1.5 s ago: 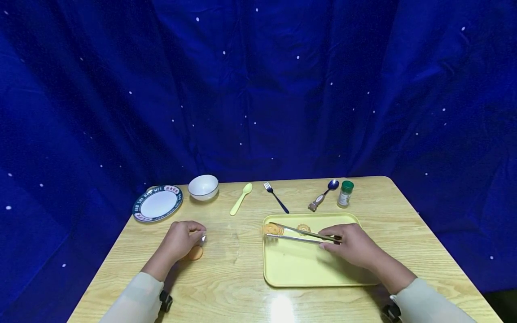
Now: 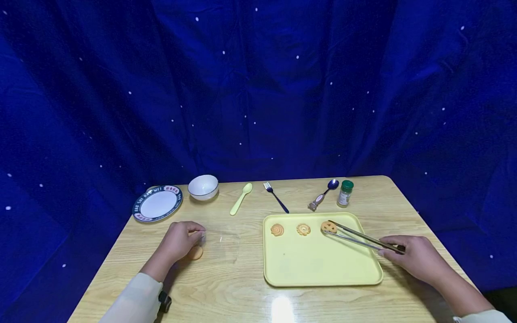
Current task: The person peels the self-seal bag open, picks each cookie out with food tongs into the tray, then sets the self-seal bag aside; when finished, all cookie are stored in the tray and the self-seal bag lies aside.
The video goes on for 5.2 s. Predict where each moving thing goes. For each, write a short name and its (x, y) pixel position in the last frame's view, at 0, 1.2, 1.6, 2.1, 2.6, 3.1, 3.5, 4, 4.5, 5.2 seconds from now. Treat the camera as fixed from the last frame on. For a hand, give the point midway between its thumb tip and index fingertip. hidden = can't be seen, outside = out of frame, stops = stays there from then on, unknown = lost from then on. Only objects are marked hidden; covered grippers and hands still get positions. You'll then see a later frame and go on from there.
metal food tongs: (364, 240) (276, 242) (246, 247) (228, 249) (225, 249) (236, 247) (272, 242) (311, 249) (317, 258) (319, 258)
plain round cookie: (195, 253) (195, 253) (195, 253) (195, 253) (196, 252) (208, 250) (241, 240) (276, 244) (279, 254) (281, 254)
right hand: (377, 242) (293, 240) (265, 243) (247, 245) (243, 245) (256, 242) (290, 241) (326, 249) (332, 257) (333, 257)

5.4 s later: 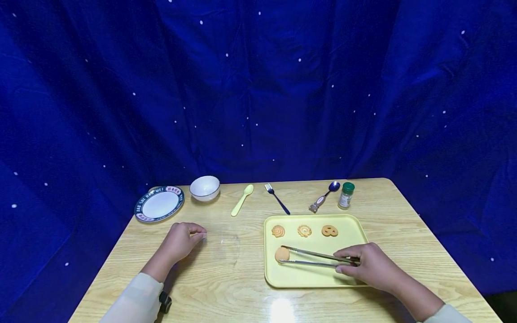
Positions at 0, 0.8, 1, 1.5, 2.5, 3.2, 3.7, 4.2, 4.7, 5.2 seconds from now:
metal food tongs: (320, 258) (311, 255) (294, 246) (244, 245) (211, 251) (215, 251) (240, 242) (283, 238) (333, 249) (349, 257)
scalloped ring cookie: hidden hidden hidden hidden hidden hidden (212, 243) (250, 235) (294, 242) (309, 249)
right hand: (334, 259) (324, 254) (310, 246) (261, 243) (230, 248) (235, 247) (260, 240) (299, 237) (346, 249) (363, 257)

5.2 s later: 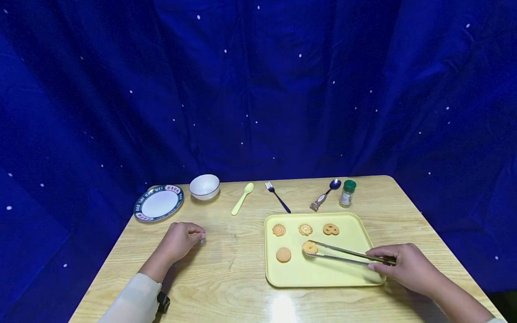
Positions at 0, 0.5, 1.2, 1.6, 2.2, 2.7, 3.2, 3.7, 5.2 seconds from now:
metal food tongs: (351, 256) (351, 257) (326, 249) (267, 246) (228, 239) (215, 239) (214, 239) (213, 239) (293, 240)
right hand: (365, 256) (365, 258) (339, 249) (284, 243) (244, 237) (233, 238) (231, 238) (231, 239) (311, 239)

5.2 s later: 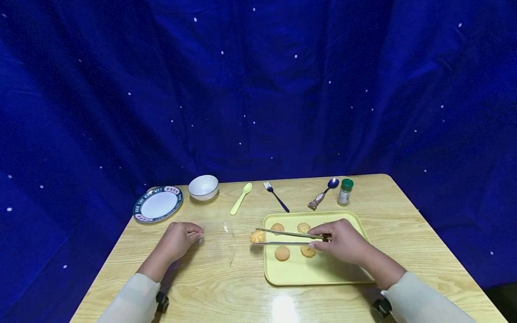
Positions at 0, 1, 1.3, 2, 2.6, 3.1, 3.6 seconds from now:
metal food tongs: (292, 239) (368, 251) (376, 255) (379, 258) (380, 235) (391, 221) (390, 221)
star-shaped cookie: (258, 237) (324, 242) (332, 246) (334, 248) stops
left hand: (209, 230) (211, 233) (211, 232) (212, 232) (213, 232) (216, 233) (218, 235)
right hand: (309, 238) (383, 252) (390, 256) (392, 259) (397, 242) (404, 228) (398, 227)

